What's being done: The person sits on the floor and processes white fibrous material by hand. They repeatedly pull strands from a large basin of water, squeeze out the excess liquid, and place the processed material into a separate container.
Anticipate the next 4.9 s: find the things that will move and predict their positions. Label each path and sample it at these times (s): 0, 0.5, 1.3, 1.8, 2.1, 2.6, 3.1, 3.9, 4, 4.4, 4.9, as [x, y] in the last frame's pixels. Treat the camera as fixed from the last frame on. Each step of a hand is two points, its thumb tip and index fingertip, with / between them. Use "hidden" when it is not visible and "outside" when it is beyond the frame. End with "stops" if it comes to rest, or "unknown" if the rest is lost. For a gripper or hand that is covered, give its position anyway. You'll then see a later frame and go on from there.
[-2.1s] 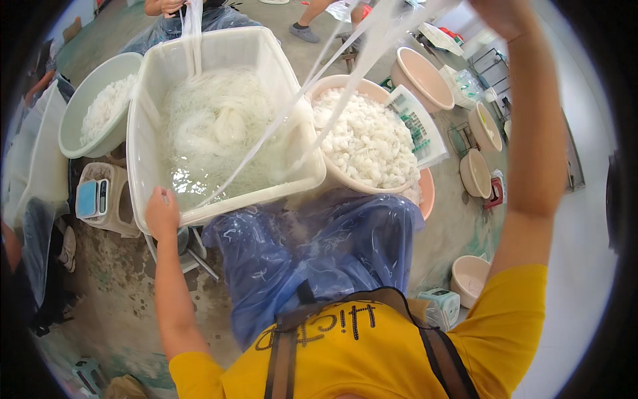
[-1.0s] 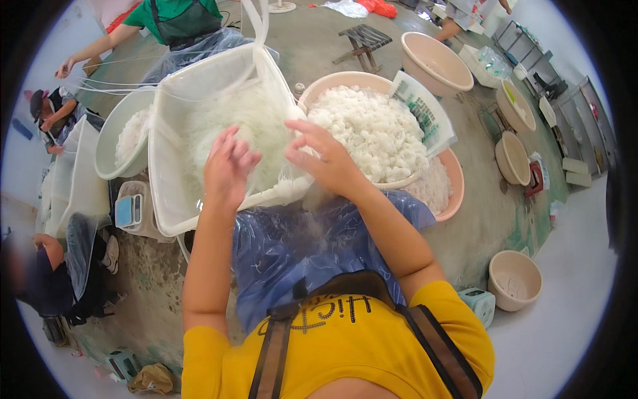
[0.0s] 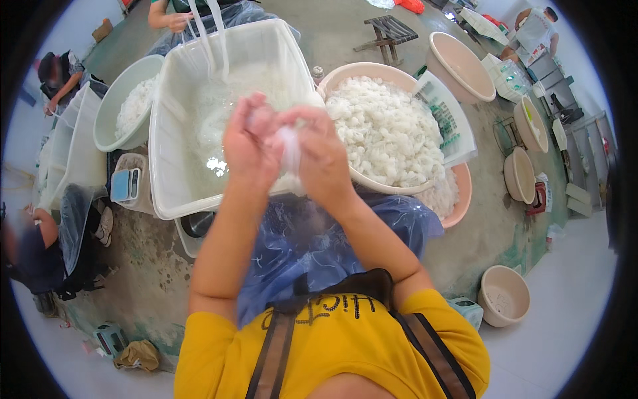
bunch of white noodle strands: [288, 148] [348, 154] [331, 167] [369, 171] [378, 148] hidden hidden hidden hidden hidden hidden
bunch of white noodle strands: hidden hidden hidden hidden [283, 94] [310, 134] [288, 138] [321, 168] [317, 164] [352, 175] hidden
left hand: [246, 104]/[265, 101] [316, 160]/[319, 152] [322, 172]/[328, 167] [335, 190]/[342, 176] outside [300, 96]/[316, 94] [227, 96]/[258, 87] [305, 162]/[311, 159] [304, 160]/[313, 155] [325, 184]/[328, 175] outside
right hand: [280, 153]/[278, 148] [343, 152]/[336, 144] [343, 179]/[345, 174] [403, 117]/[385, 110] [359, 156]/[365, 150] [319, 133]/[317, 123] [276, 145]/[275, 138] [325, 174]/[334, 168] [328, 166]/[335, 160] [387, 115]/[373, 116] [314, 176]/[319, 175]

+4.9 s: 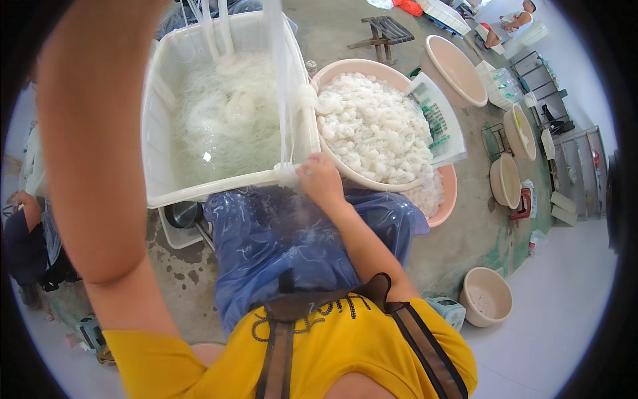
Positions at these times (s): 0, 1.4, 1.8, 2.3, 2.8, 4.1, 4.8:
bunch of white noodle strands: [280, 80] [328, 174] [310, 171] [338, 169] hidden hidden hidden
bunch of white noodle strands: hidden hidden hidden hidden [223, 94] [223, 80] [292, 136]
left hand: outside [298, 169]/[299, 166] [291, 158]/[310, 152] [302, 178]/[308, 165] outside unknown
right hand: [302, 169]/[308, 167] [325, 171]/[326, 159] [317, 174]/[324, 163] [382, 111]/[367, 111] [277, 176]/[283, 176] [277, 165]/[272, 149] [292, 134]/[296, 131]

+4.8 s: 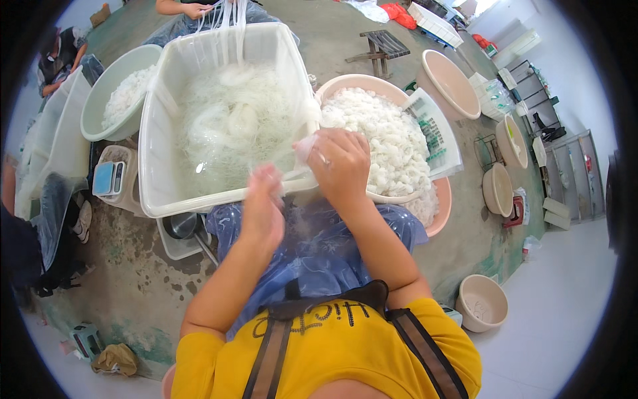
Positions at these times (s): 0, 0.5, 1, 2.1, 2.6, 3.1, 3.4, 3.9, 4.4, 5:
bunch of white noodle strands: [305, 150] [321, 179] [351, 158] hidden hidden hidden hidden hidden hidden hidden
bunch of white noodle strands: hidden hidden hidden hidden hidden [301, 122] [300, 147] [300, 181] [304, 185] [336, 135]
left hand: [275, 167]/[281, 167] [302, 168]/[309, 168] [312, 184]/[323, 177] [180, 181]/[179, 186] [182, 180]/[178, 186] [184, 175]/[179, 187] [186, 170]/[180, 182] [186, 170]/[180, 182] [180, 174]/[175, 174] [342, 48]/[353, 50]
right hand: [306, 148]/[309, 145] [331, 168]/[328, 164] [392, 123]/[372, 118] [320, 159]/[317, 134] [297, 190]/[286, 185] [350, 87]/[347, 82] unknown

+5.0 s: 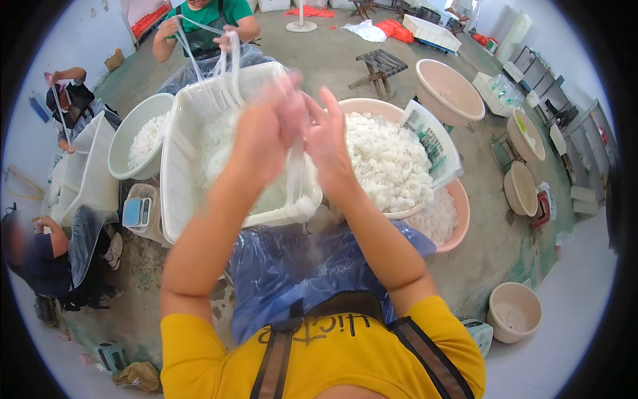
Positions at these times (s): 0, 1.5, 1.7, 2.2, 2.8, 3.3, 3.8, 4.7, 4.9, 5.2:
bunch of white noodle strands: [297, 160] [320, 179] [296, 195] [336, 173] [357, 162] hidden hidden hidden hidden hidden
bunch of white noodle strands: hidden hidden hidden hidden [288, 191] [222, 122] [277, 170] [296, 194] [319, 188] [332, 202]
left hand: [284, 85]/[297, 83] [288, 197]/[296, 195] [285, 189]/[289, 190] [301, 206]/[315, 193] [278, 162]/[287, 161] [137, 10]/outside [235, 159]/[252, 161] [284, 194]/[291, 187] [277, 203]/[295, 188] [309, 219]/[312, 210]
right hand: [300, 131]/[294, 115] [305, 188]/[303, 183] [300, 199]/[300, 193] [366, 142]/[352, 136] [349, 160]/[353, 152] [283, 204]/[280, 183] [272, 177]/[271, 170] [304, 202]/[310, 196] [348, 161]/[330, 154] [361, 142]/[341, 137]

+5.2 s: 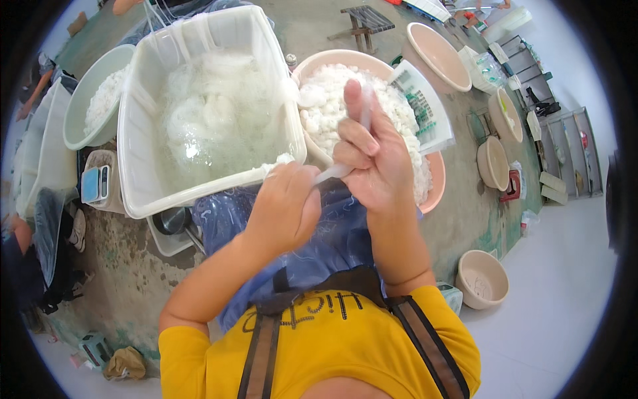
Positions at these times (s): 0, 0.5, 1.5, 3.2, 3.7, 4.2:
bunch of white noodle strands: hidden [236, 79] [294, 113] [358, 124] hidden hidden
bunch of white noodle strands: hidden hidden hidden [289, 166] [254, 122] [277, 139]
right hand: [380, 100]/[360, 91] [293, 164]/[298, 164] [295, 111]/[290, 106] [358, 116]/[352, 110] [303, 138]/[306, 135] [268, 145]/[262, 137]

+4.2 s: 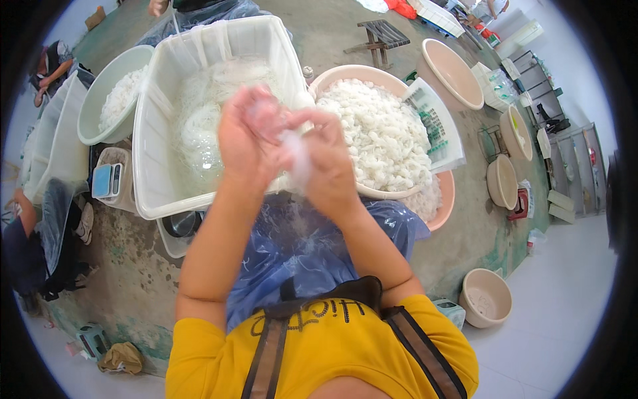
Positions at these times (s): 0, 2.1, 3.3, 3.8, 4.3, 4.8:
bunch of white noodle strands: hidden [218, 92] [292, 112] [243, 75] [276, 161] [337, 150]
right hand: [286, 159]/[281, 151] [291, 181]/[297, 179] [303, 132]/[309, 121] [274, 172]/[268, 159] [267, 166]/[262, 160] [340, 146]/[341, 146]

